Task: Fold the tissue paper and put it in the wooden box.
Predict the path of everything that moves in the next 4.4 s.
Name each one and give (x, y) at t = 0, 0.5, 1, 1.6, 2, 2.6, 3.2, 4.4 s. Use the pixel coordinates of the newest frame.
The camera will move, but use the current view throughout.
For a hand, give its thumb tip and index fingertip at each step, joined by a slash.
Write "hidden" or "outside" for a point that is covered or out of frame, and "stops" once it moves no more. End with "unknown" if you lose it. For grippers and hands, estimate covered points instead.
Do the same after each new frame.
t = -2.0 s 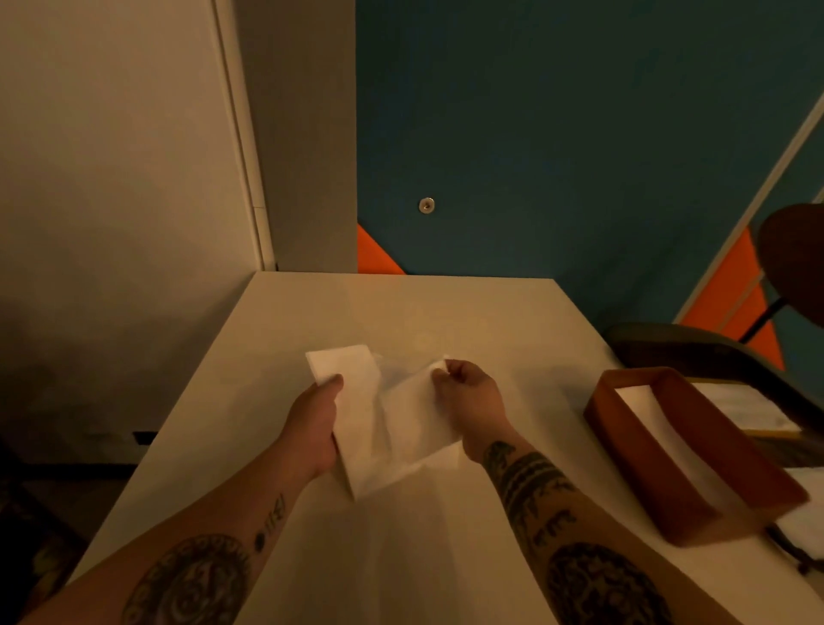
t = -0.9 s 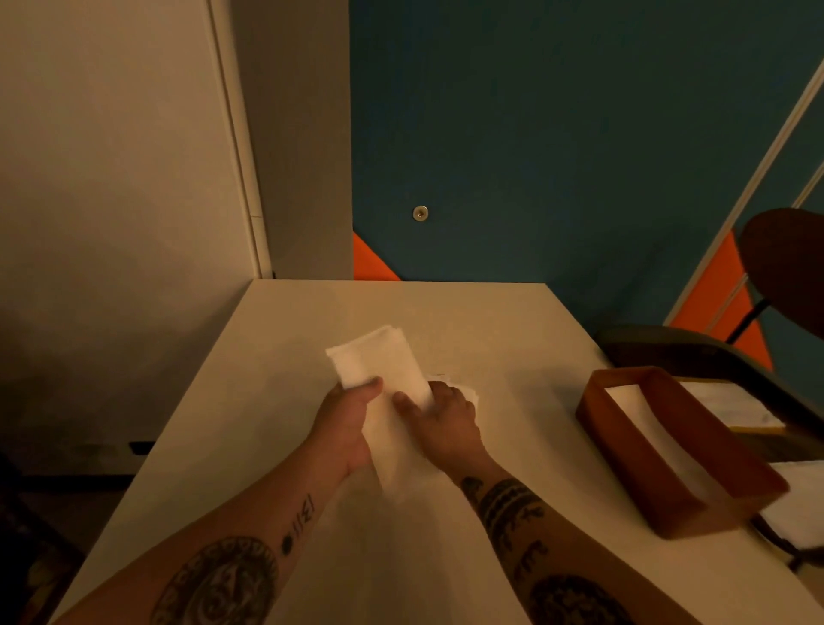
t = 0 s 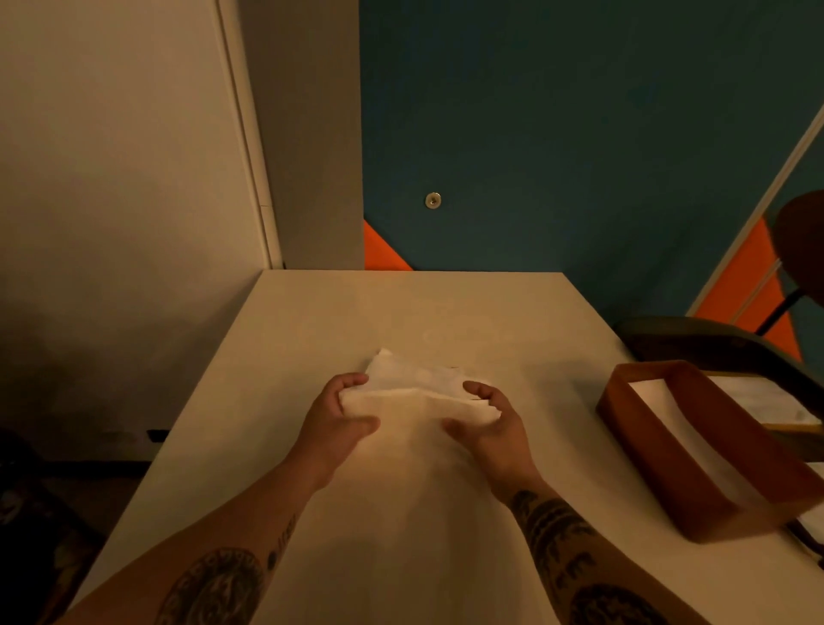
white tissue paper stack: (416, 415) (422, 405) (459, 391) (676, 372) (687, 420) (679, 437) (690, 440) (690, 440)
left hand: (377, 424)/(370, 380) (383, 410)/(375, 375) (433, 360)/(419, 316) (643, 341)/(629, 326) (661, 390)/(628, 342) (654, 394)/(621, 356) (443, 381)/(438, 373) (374, 424)/(368, 399)
right hand: (442, 419)/(461, 386) (448, 411)/(471, 379) (480, 374)/(476, 376) (710, 350)/(700, 356) (716, 408)/(707, 407) (690, 420)/(695, 391) (532, 389)/(524, 379) (433, 397)/(444, 387)

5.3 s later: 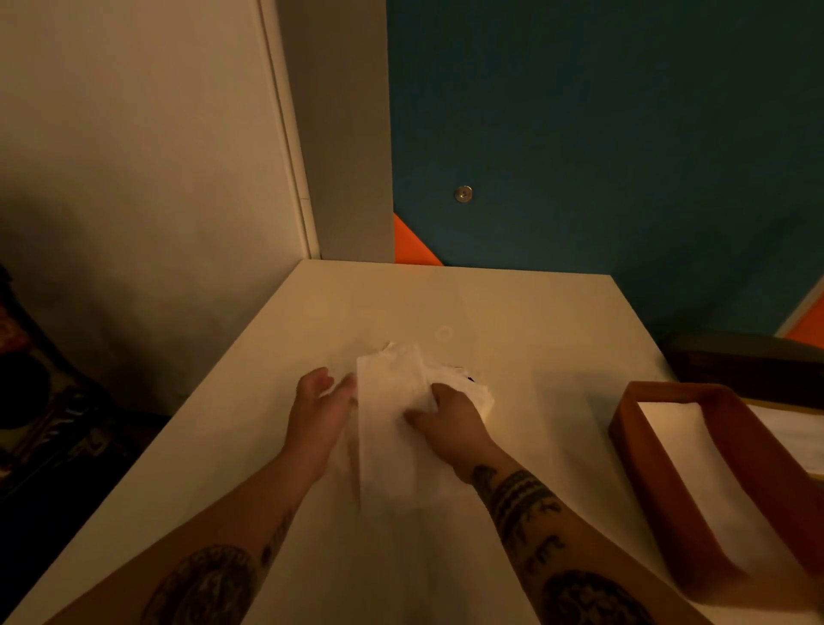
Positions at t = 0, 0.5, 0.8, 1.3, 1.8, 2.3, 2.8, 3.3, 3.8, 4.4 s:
white tissue paper stack: (393, 428) (353, 421) (349, 421) (403, 410) (390, 380) (435, 360) (437, 421) (442, 419) (448, 414) (442, 410)
left hand: (354, 375)/(331, 371) (343, 386)/(335, 380) (338, 386)/(333, 378) (357, 360)/(364, 373) (373, 352)/(373, 338) (399, 358)/(388, 332) (397, 421)/(393, 379) (402, 421)/(396, 382) (403, 419)/(396, 381) (394, 397)/(383, 364)
right hand: (405, 408)/(414, 399) (431, 391)/(447, 379) (436, 387)/(440, 387) (449, 377)/(450, 380) (415, 391)/(448, 365) (474, 376)/(478, 363) (471, 417)/(486, 393) (481, 425)/(494, 405) (488, 418)/(501, 399) (491, 427)/(499, 412)

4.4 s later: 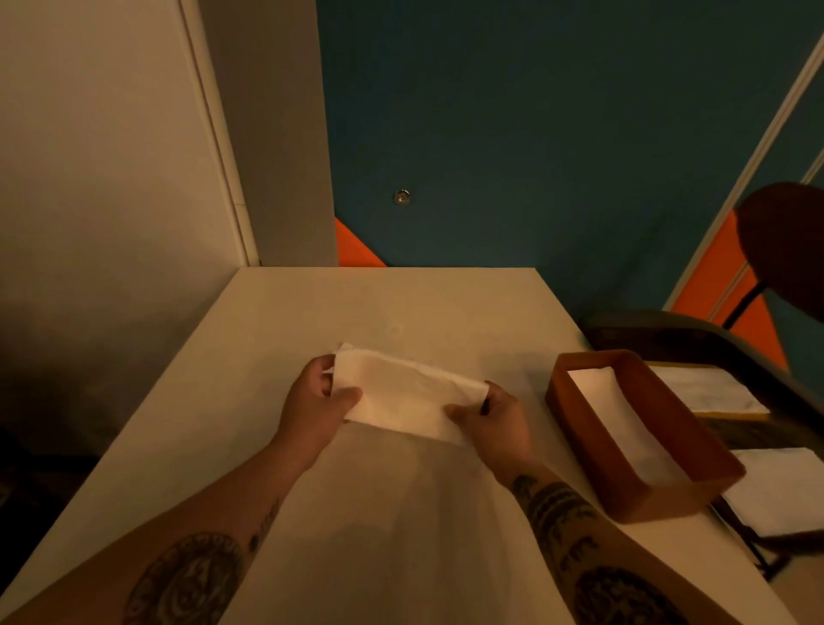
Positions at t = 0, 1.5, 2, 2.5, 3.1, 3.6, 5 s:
white tissue paper stack: (406, 394) (651, 391) (627, 415) (620, 425) stops
white tissue paper stack: hidden (372, 387) (372, 387) (372, 387) (372, 387) (361, 406) (376, 396)
left hand: (357, 390)/(344, 360) (603, 367)/(579, 344) (591, 392)/(562, 362) (534, 371)/(525, 363) (336, 386)/(321, 378) (328, 390)/(322, 386) (370, 358)/(370, 355)
right hand: (449, 405)/(455, 391) (656, 369)/(657, 362) (632, 406)/(633, 390) (598, 376)/(598, 354) (392, 367)/(399, 363) (389, 392)/(387, 398) (416, 381)/(421, 395)

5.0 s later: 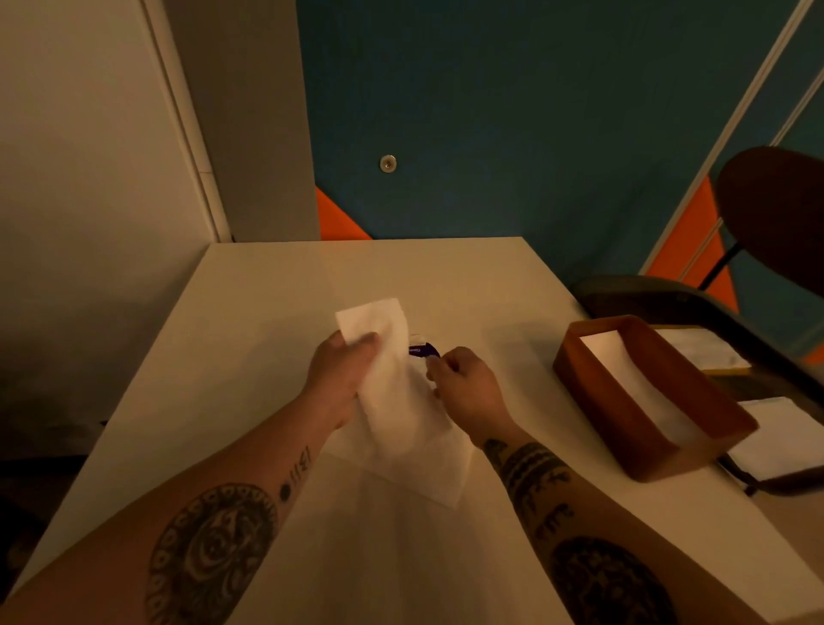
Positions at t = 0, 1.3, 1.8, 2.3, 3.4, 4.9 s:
white tissue paper stack: (386, 376) (368, 375) (344, 399) (291, 414) (299, 417) (302, 426)
left hand: (379, 336)/(378, 334) (314, 351)/(338, 349) (336, 353)/(351, 356) (274, 382)/(282, 377) (273, 381)/(285, 381) (282, 391)/(286, 382)
right hand: (432, 358)/(437, 372) (433, 317)/(422, 319) (363, 361)/(369, 351) (388, 386)/(395, 380) (427, 329)/(427, 341) (394, 411)/(407, 400)

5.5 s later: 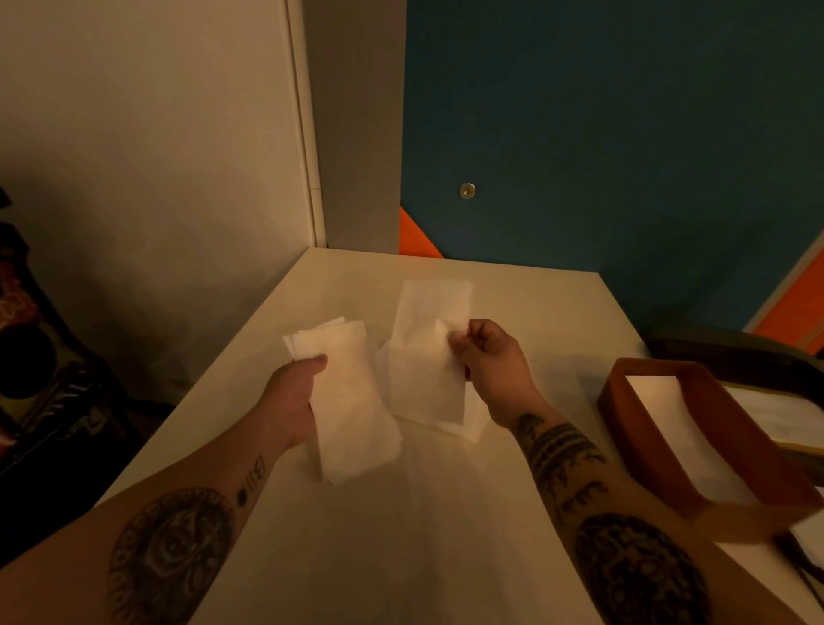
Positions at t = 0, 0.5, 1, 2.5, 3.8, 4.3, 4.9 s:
white tissue paper stack: (348, 401) (417, 396) (455, 352) (577, 348) (685, 424) (681, 434) (681, 434)
left hand: (329, 359)/(339, 361) (410, 348)/(414, 351) (408, 344)/(403, 326) (539, 323)/(534, 314) (647, 389)/(639, 379) (600, 363)/(595, 359) (393, 384)/(364, 369)
right hand: (454, 332)/(451, 339) (433, 361)/(441, 353) (500, 368)/(505, 362) (583, 346)/(589, 344) (674, 435)/(700, 392) (663, 389)/(655, 384) (443, 400)/(466, 378)

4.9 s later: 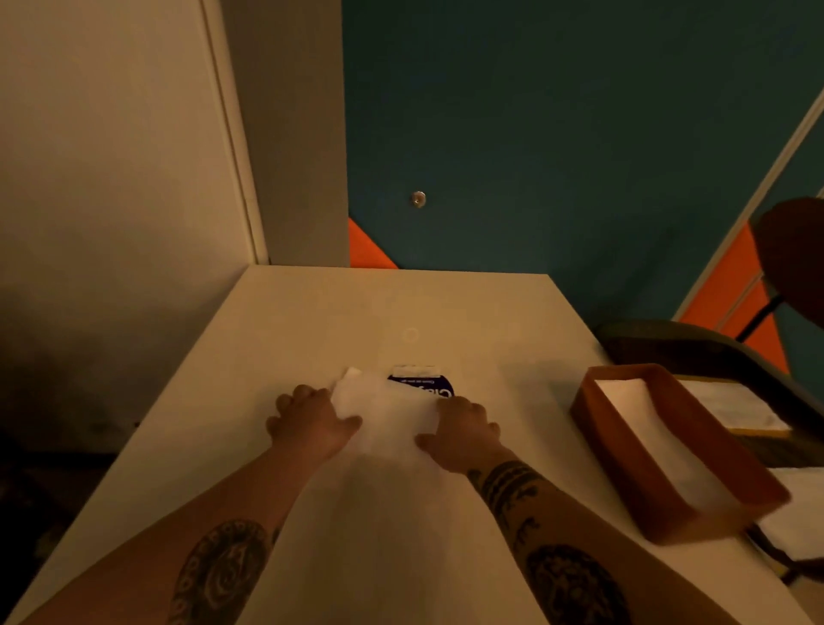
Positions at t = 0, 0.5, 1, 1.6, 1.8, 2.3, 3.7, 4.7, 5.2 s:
white tissue paper stack: (385, 415) (380, 425) (371, 431) (322, 403) (304, 410) (301, 410) (399, 368) (391, 412) (388, 418)
left hand: (362, 417)/(327, 402) (350, 417)/(335, 390) (346, 414)/(348, 401) (317, 377)/(313, 365) (301, 382)/(291, 373) (295, 383)/(289, 373) (347, 372)/(339, 344) (358, 403)/(346, 355) (344, 409)/(340, 387)
right hand: (418, 430)/(438, 401) (415, 429)/(427, 420) (374, 422)/(393, 394) (383, 376)/(382, 376) (394, 409)/(406, 396) (405, 395)/(401, 401) (447, 376)/(457, 363) (427, 410)/(443, 379) (429, 425)/(445, 394)

